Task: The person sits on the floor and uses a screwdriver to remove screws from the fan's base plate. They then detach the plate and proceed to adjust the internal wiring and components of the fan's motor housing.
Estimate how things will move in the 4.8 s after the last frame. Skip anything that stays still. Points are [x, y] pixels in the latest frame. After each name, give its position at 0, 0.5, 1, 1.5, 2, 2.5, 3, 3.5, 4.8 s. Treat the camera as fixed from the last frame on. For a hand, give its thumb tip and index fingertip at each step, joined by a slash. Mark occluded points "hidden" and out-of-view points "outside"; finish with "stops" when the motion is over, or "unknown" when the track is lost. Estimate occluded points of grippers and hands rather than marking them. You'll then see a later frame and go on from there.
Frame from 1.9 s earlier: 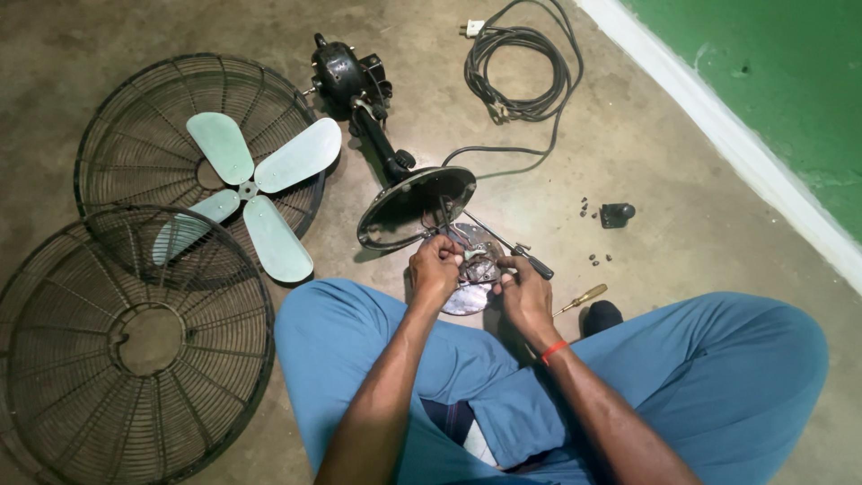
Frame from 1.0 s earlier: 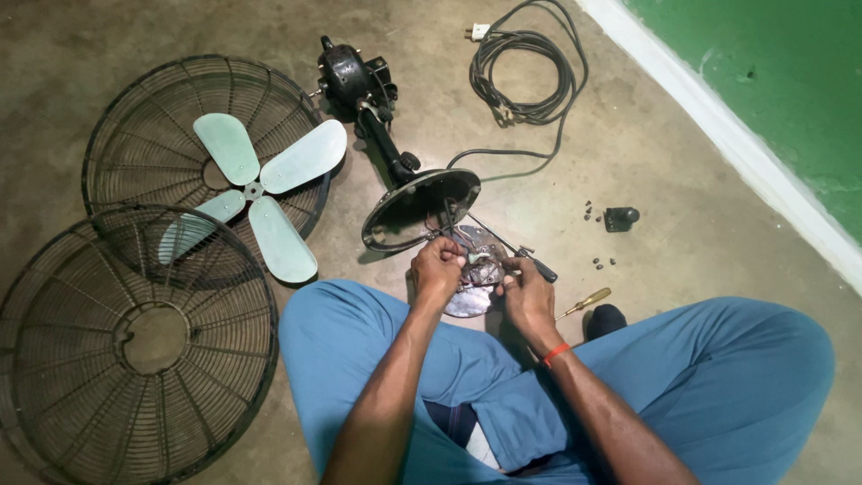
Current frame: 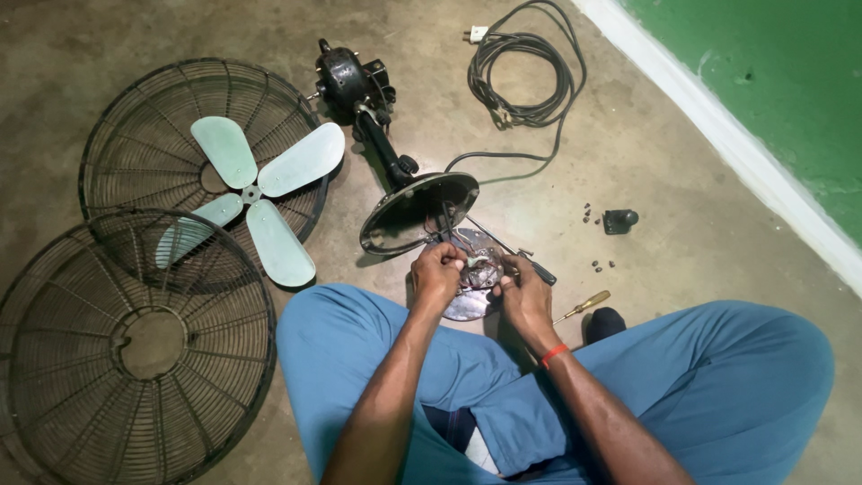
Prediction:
right hand: [506, 277]/[505, 257] [505, 277]/[500, 254] [505, 276]/[503, 259] [501, 276]/[494, 260] [502, 278]/[500, 256] [503, 277]/[499, 256] [506, 277]/[503, 263] [507, 276]/[503, 264] [487, 292]/[472, 273]

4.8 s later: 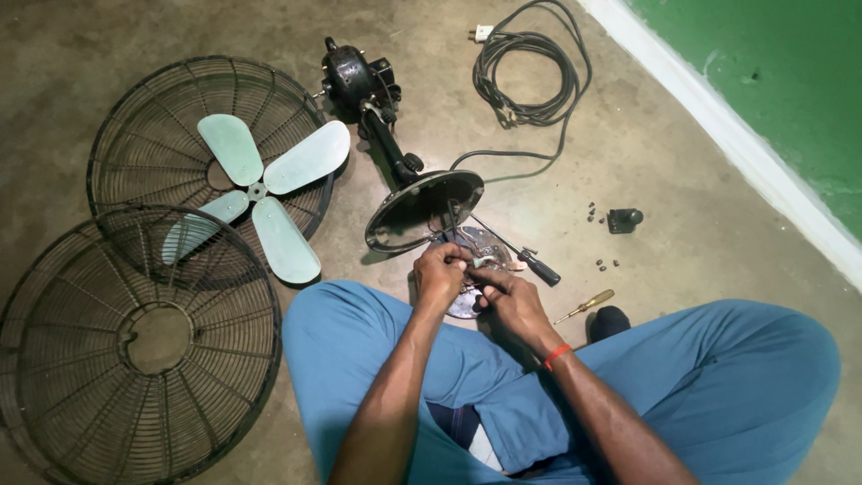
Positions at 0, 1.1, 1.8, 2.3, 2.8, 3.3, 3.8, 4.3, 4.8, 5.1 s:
right hand: [490, 290]/[475, 271] [486, 293]/[479, 271] [494, 289]/[490, 272] [498, 283]/[496, 250] [491, 276]/[487, 254] [493, 283]/[486, 268] [493, 287]/[487, 275] [499, 280]/[498, 255] [498, 284]/[491, 263] [498, 286]/[493, 264]

